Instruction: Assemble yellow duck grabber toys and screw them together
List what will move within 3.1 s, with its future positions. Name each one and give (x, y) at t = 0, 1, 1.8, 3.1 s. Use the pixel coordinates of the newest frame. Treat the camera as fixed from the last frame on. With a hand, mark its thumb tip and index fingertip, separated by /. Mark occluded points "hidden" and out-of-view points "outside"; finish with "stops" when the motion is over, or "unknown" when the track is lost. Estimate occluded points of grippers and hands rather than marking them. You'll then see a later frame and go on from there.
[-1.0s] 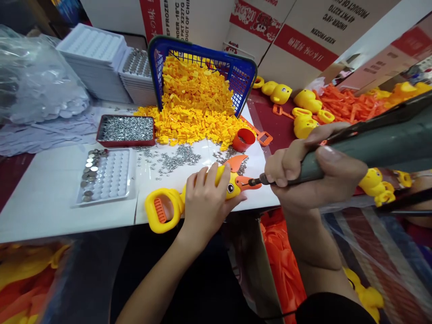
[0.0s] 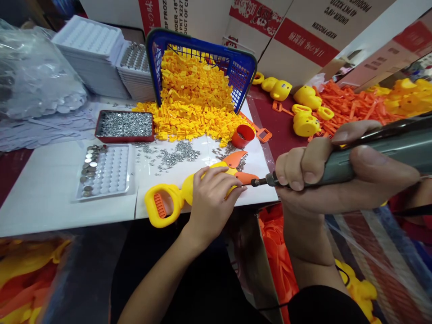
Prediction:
yellow duck grabber toy: (196, 187) (197, 189) (197, 189) (206, 180)
gray-green electric screwdriver: (354, 160) (345, 160) (335, 160) (354, 164)
left hand: (245, 184)/(241, 189) (252, 191)/(232, 163) (251, 185)/(231, 166) (176, 168)/(180, 164)
right hand: (347, 142)/(340, 143) (328, 146)/(331, 145) (291, 153)/(293, 153) (360, 156)/(358, 139)

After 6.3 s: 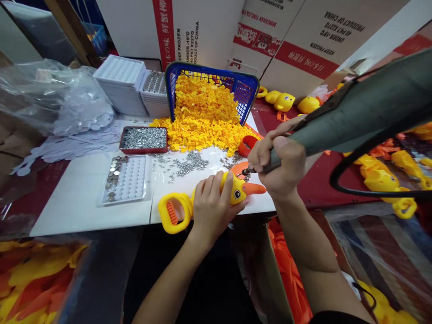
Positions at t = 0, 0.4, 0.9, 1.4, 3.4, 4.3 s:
yellow duck grabber toy: (211, 193) (212, 196) (208, 187) (195, 187) (187, 192) (193, 194)
gray-green electric screwdriver: (337, 121) (371, 116) (387, 185) hidden (343, 193) outside
left hand: (251, 197)/(231, 174) (245, 205)/(231, 174) (236, 207)/(238, 205) (207, 161)/(210, 167) (176, 174)/(175, 175) (245, 222)/(241, 219)
right hand: (276, 130)/(277, 136) (300, 135)/(295, 132) (412, 178)/(394, 161) unknown

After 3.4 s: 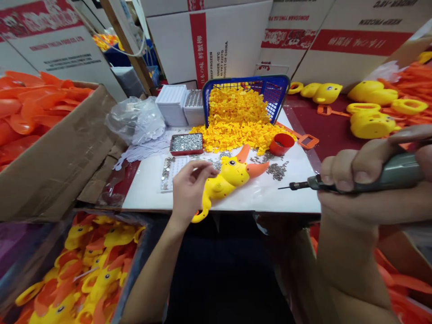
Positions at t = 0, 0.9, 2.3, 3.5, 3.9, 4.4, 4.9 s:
gray-green electric screwdriver: (385, 174) outside outside (363, 115) (353, 113) (356, 120) (408, 146)
left hand: (213, 167)/(212, 168) (277, 210)/(273, 208) (272, 210)/(269, 194) (247, 162)/(251, 164) (249, 164)/(252, 166) (249, 162)/(252, 166) (252, 166)/(255, 168)

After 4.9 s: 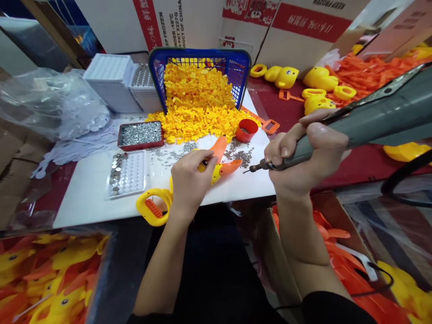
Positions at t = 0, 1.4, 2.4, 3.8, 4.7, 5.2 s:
yellow duck grabber toy: (188, 182) (203, 185) stops
gray-green electric screwdriver: (351, 129) (344, 134) (318, 144) (308, 149) (311, 148) (307, 148)
left hand: (215, 157)/(218, 158) (238, 186)/(236, 168) (240, 182)/(237, 169) stops
right hand: (311, 119)/(312, 124) (312, 128)/(308, 131) (304, 131)/(300, 133) (298, 133)/(298, 134) (293, 131)/(298, 132) (294, 133)/(298, 130)

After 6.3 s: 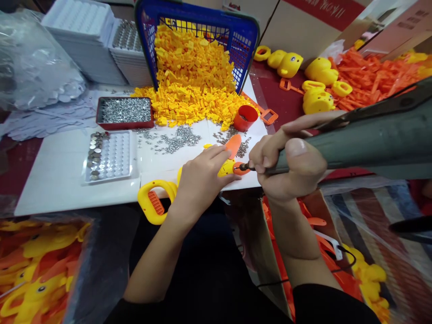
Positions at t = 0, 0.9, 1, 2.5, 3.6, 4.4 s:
right hand: (287, 135)/(293, 133) (374, 99)/(375, 94) (379, 92)/(377, 88) (330, 92)/(313, 107) (320, 96)/(307, 104) (280, 101)/(282, 107)

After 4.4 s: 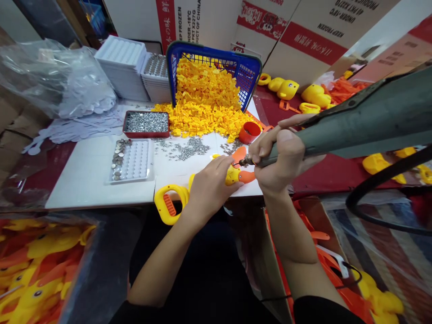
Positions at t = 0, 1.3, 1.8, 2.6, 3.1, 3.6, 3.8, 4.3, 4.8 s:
yellow duck grabber toy: (206, 182) (206, 191) (175, 249) (147, 236) outside outside outside (22, 307) (56, 284)
gray-green electric screwdriver: (344, 126) (420, 128) outside hidden hidden hidden hidden hidden hidden
left hand: (237, 180)/(236, 162) (230, 188)/(238, 172) (143, 222)/(189, 206) (113, 257)/(148, 215) (52, 299)/(46, 240) outside/(18, 273) outside outside/(34, 280) (66, 293)/(79, 259)
right hand: (279, 123)/(281, 127) (361, 127)/(381, 131) (282, 163)/(272, 168) (172, 207)/(176, 221) (153, 210)/(147, 234) (134, 223)/(146, 246) (120, 228)/(132, 252) (70, 134)/(77, 129) (89, 123)/(96, 122)

